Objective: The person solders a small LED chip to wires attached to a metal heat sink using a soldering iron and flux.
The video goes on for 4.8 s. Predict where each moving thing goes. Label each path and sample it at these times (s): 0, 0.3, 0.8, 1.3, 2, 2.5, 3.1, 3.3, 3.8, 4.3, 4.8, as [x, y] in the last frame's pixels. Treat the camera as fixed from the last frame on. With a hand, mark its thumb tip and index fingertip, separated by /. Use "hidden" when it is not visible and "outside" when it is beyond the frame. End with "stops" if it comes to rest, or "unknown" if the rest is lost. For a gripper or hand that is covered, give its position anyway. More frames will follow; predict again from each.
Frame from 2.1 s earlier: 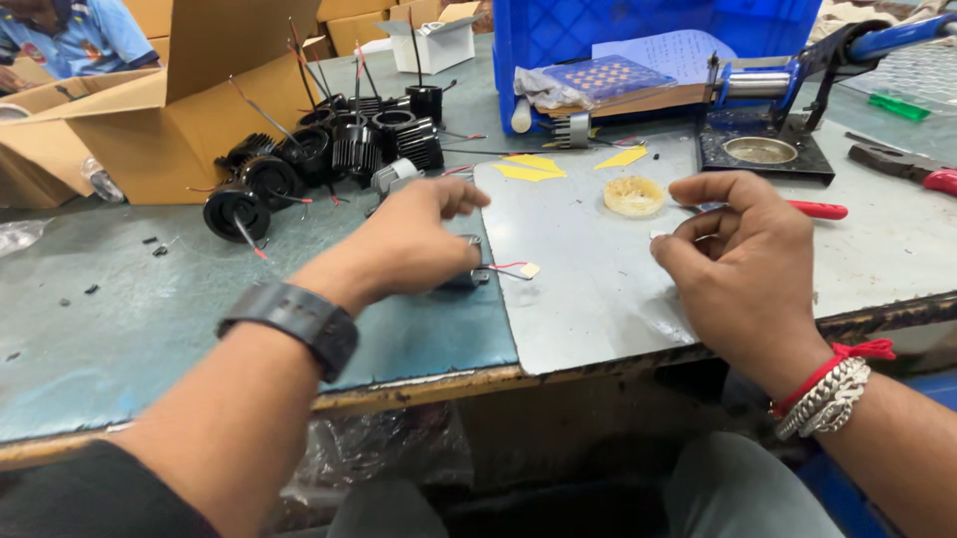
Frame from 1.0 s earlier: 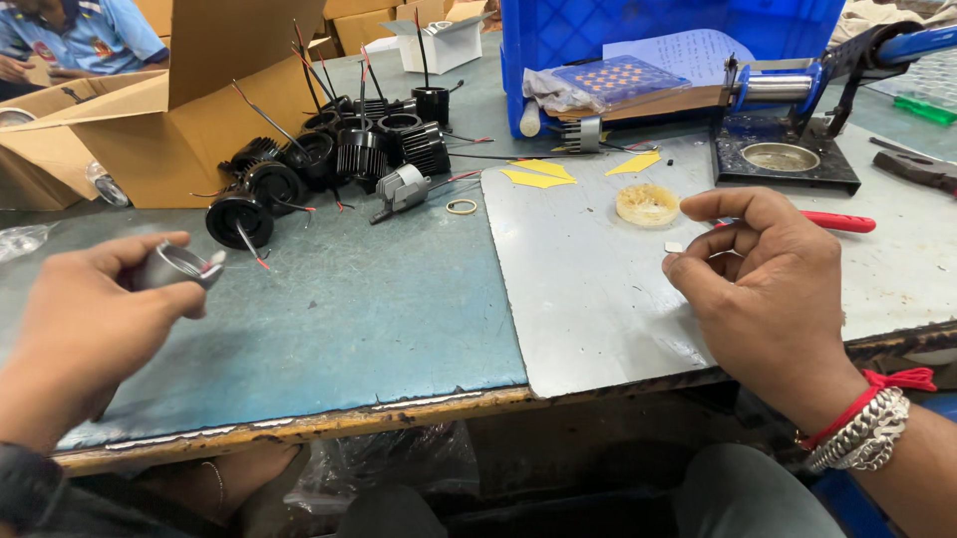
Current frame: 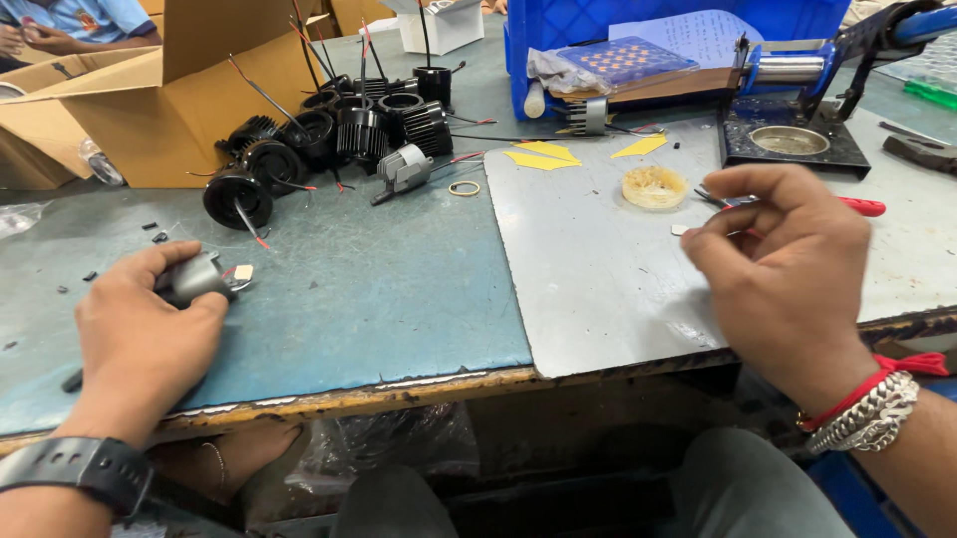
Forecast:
grey finned heat sink with loose wires: [404, 167] [404, 167] [404, 167] [404, 167] [404, 167] [413, 147] [424, 124] [428, 117] [440, 252] stops
small white and yellow LED chip: [679, 230] [679, 230] [683, 231] [599, 242] [592, 267] stops
left hand: [210, 297]/[191, 250] [213, 298]/[195, 254] [213, 295]/[190, 251] [211, 295]/[191, 251] [318, 173]/[305, 130] [469, 155]/[448, 114] [418, 153]/[423, 158] [427, 132]/[428, 132] [464, 252]/[466, 249] [493, 254]/[467, 254] [495, 255]/[482, 260]
right hand: [694, 226]/[713, 186] [759, 194]/[781, 163] [690, 232]/[696, 224] [601, 241]/[615, 235] [625, 229]/[619, 229] [626, 234]/[612, 232] [620, 244]/[613, 234] [618, 243]/[612, 231] [627, 241]/[625, 232] stops

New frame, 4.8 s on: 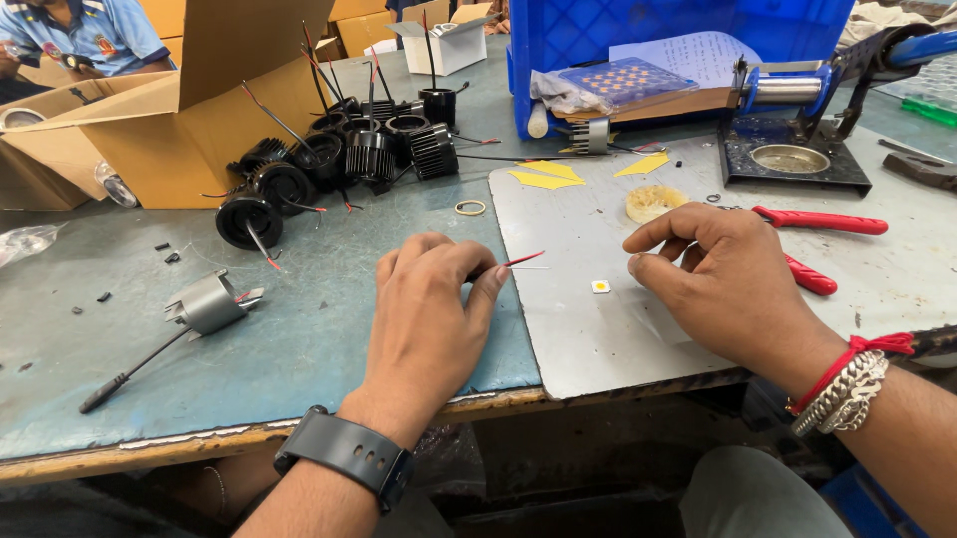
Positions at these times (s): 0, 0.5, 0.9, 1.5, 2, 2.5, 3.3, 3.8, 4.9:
grey finned heat sink with loose wires: [452, 275] [448, 280] [430, 288] [436, 289] [433, 288] [432, 285] [436, 274] stops
left hand: [502, 274]/[489, 279] [498, 284]/[510, 271] [519, 271]/[519, 271] [507, 258]/[506, 257] [512, 266]/[510, 263] [517, 265]/[517, 260] [527, 278]/[526, 273] [521, 279]/[518, 272] [519, 277]/[511, 280]

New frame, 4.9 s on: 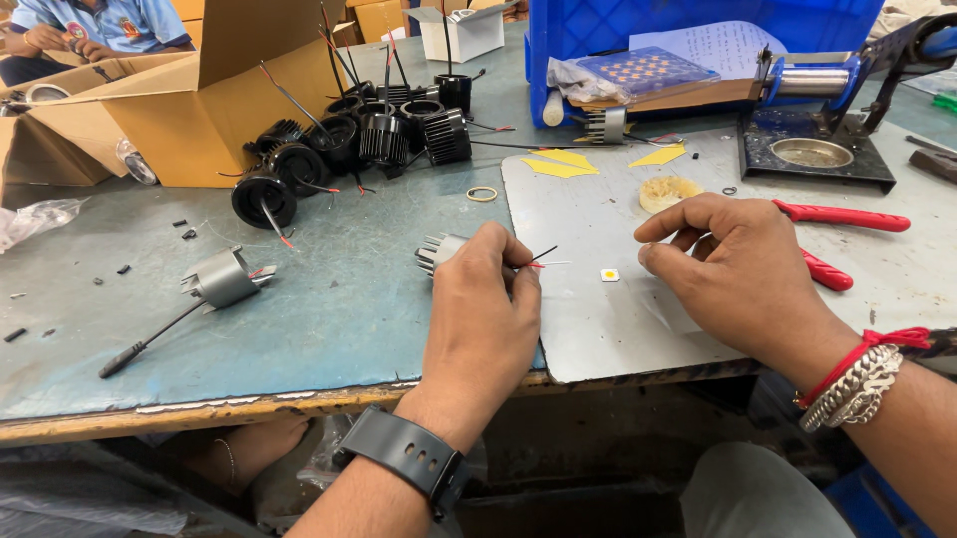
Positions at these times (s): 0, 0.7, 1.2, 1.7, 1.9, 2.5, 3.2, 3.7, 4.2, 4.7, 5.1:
small round tub of yellow flux: [668, 193] [668, 193] [668, 193] [668, 193] [668, 193] [668, 193] [655, 181] [580, 229] [561, 241] stops
left hand: [529, 262]/[521, 265] [529, 264]/[531, 261] [543, 256]/[536, 259] [538, 257]/[532, 255] [537, 254]/[533, 253] [544, 257]/[537, 261] [532, 245]/[533, 238] [530, 242]/[515, 271] stops
right hand: [648, 251]/[646, 240] [644, 259]/[638, 246] [620, 273]/[618, 268] [629, 274]/[620, 267] [628, 273]/[621, 268] [654, 245]/[650, 230] [648, 219]/[666, 98] [588, 275]/[560, 120] [570, 284]/[534, 134] [567, 288]/[531, 135] [571, 281]/[534, 130]

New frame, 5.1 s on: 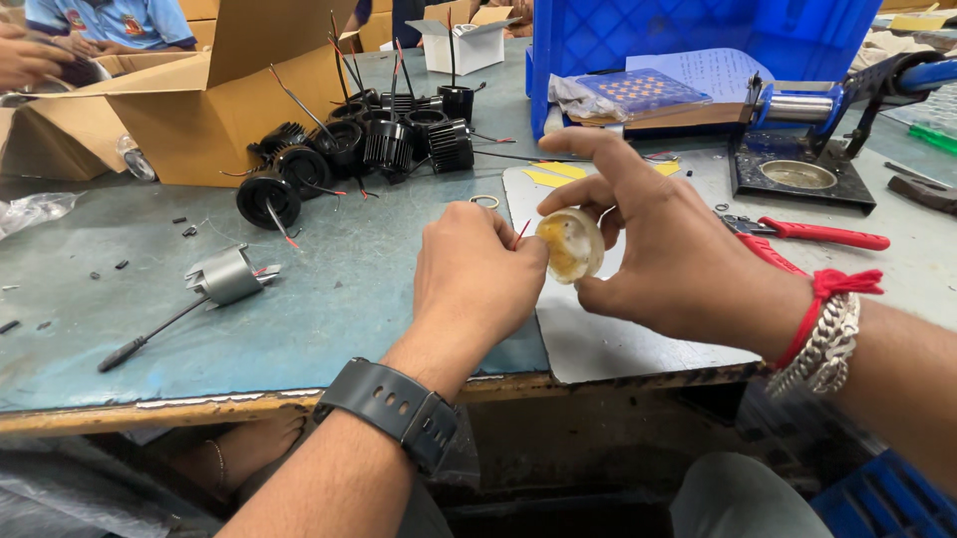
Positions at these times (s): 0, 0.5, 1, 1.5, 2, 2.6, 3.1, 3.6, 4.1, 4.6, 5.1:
small white and yellow LED chip: [610, 278] [610, 278] [610, 278] [610, 278] [610, 278] [610, 278] [605, 286] [601, 295] [594, 300] [588, 302] [586, 302]
small round tub of yellow flux: [570, 245] [665, 211] [602, 231] [579, 249] [600, 232] [670, 244] [662, 245] [652, 246] stops
left hand: [533, 248]/[515, 271] [527, 245]/[524, 259] [535, 258]/[523, 262] [529, 263]/[519, 256] [524, 259]/[522, 254] [537, 257]/[529, 268] [541, 267]/[544, 267] [547, 284]/[538, 285] [552, 283]/[542, 285] [562, 294]/[559, 295] [573, 312]/[547, 312]
right hand: [576, 283]/[546, 138] [647, 247]/[699, 121] [602, 277]/[596, 126] [576, 294]/[564, 141] [596, 277]/[595, 124] [646, 241]/[680, 189] [622, 293]/[615, 287] [623, 300]/[610, 294] [612, 307]/[607, 302] [606, 310]/[604, 306] [603, 312]/[609, 308]

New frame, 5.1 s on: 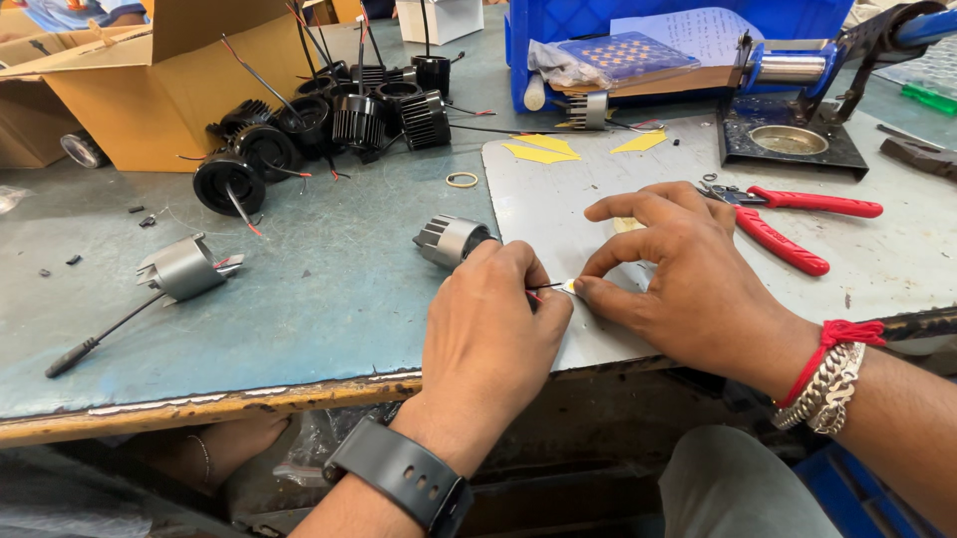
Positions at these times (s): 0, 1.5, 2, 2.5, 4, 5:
blue-handled soldering iron: [906, 33] hidden [934, 39] [808, 207] [789, 220] [783, 227]

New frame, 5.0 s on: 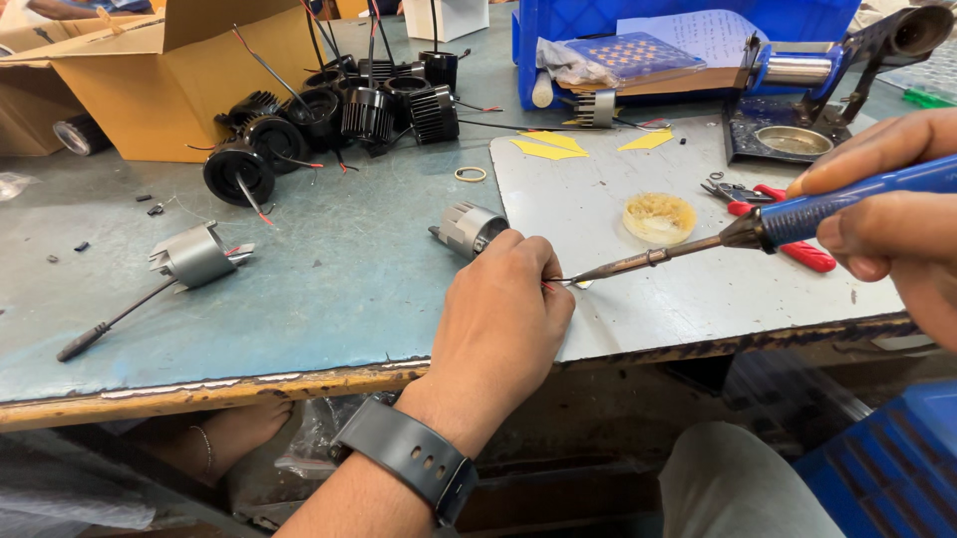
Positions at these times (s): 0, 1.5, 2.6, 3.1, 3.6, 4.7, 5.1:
blue-handled soldering iron: [787, 223] [834, 89] [646, 156] [837, 91] [828, 213] [802, 230] [796, 238]
right hand: [841, 229]/[834, 191] [893, 102]/[903, 66] [622, 236]/[627, 138] [901, 118]/[902, 58] [895, 242]/[873, 202] [888, 240]/[867, 208] [855, 245]/[814, 224]

